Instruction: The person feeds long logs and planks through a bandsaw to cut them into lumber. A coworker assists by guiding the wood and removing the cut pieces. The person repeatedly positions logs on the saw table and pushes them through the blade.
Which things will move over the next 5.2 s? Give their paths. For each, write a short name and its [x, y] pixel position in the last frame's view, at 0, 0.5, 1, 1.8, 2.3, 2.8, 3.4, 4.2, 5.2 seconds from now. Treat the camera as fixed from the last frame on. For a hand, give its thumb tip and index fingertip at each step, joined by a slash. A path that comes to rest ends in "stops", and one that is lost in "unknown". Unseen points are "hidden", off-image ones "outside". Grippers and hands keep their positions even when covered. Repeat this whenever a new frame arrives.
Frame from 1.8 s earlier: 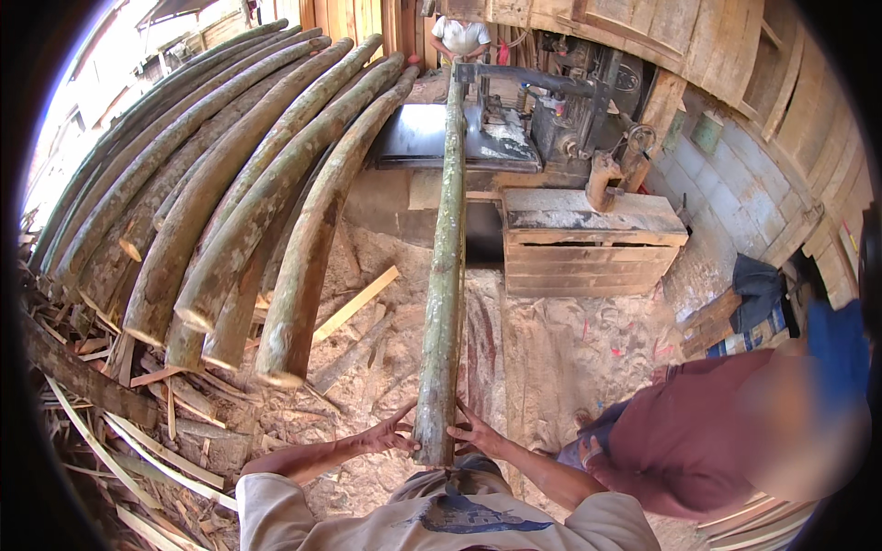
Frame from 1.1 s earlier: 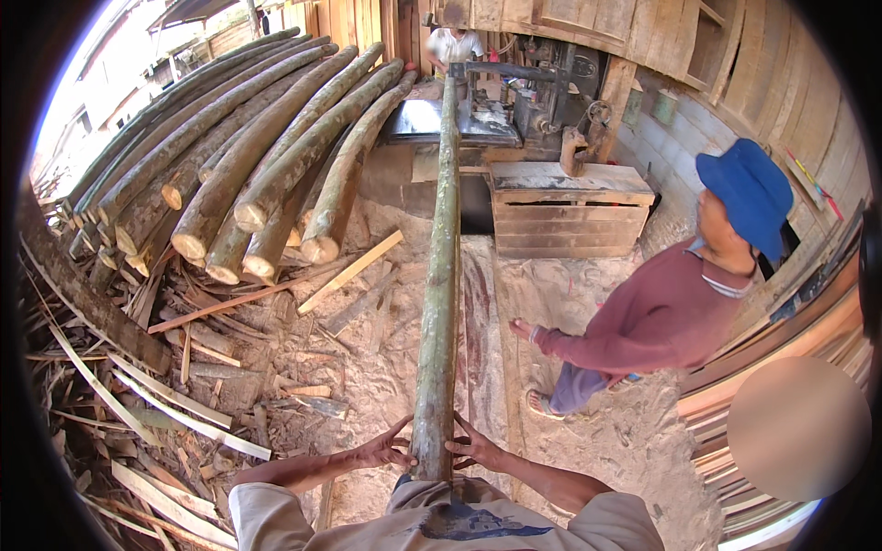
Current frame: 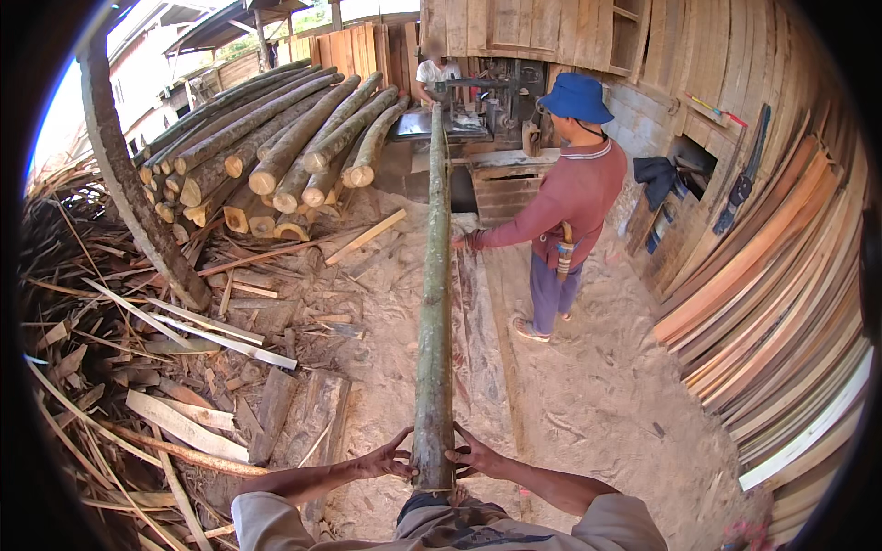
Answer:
long greenish log: [436, 296] [429, 358] [431, 419] [448, 282] [441, 200] [433, 145] stops
thin bark slab with pale cut face: hidden [445, 376] [469, 419] [614, 290] [614, 290] hidden hidden hidden hidden
left hand: [410, 467]/[412, 431] [407, 548]/[408, 504] outside [455, 415]/[457, 418] [436, 258]/[441, 269] [427, 228]/[420, 241] [403, 179]/[398, 185] [420, 200]/[417, 207] [425, 172]/[421, 179]
right hand: [448, 453]/[454, 425] [443, 536]/[449, 502] outside [590, 519]/[600, 517] [574, 386]/[575, 391] [540, 259]/[538, 264] [478, 188]/[477, 191] [483, 79]/[490, 85] [483, 80]/[487, 84]

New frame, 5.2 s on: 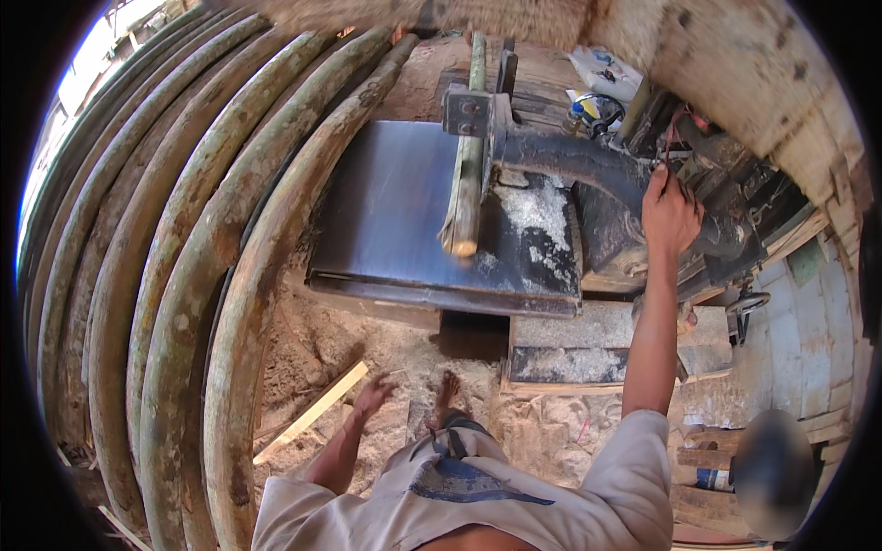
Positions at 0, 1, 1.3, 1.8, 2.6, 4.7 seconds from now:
long greenish log: [470, 158] [461, 310] [443, 433] outside outside hidden
left hand: [394, 384]/[388, 375] [432, 408]/[424, 367] [422, 485]/[414, 442] outside/[408, 525] outside unknown
right hand: [661, 171]/[663, 184] [469, 419]/[489, 390] [435, 516]/[454, 478] outside outside unknown

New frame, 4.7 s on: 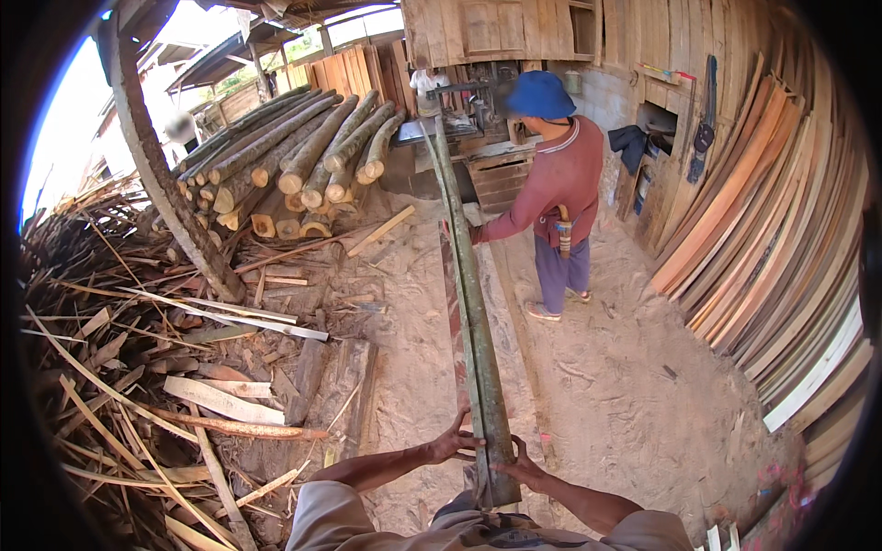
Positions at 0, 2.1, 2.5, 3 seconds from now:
long greenish log: [473, 310] [433, 216] [423, 165] [421, 145]
thin green bark slab: [462, 314] [628, 316] [628, 316] hidden
left hand: [482, 442]/[472, 411] [433, 318]/[445, 323] [401, 211]/[413, 229] [422, 207]/[417, 223]
right hand: [494, 464]/[512, 437] [575, 370]/[587, 369] [538, 287]/[540, 293] [501, 182]/[501, 185]

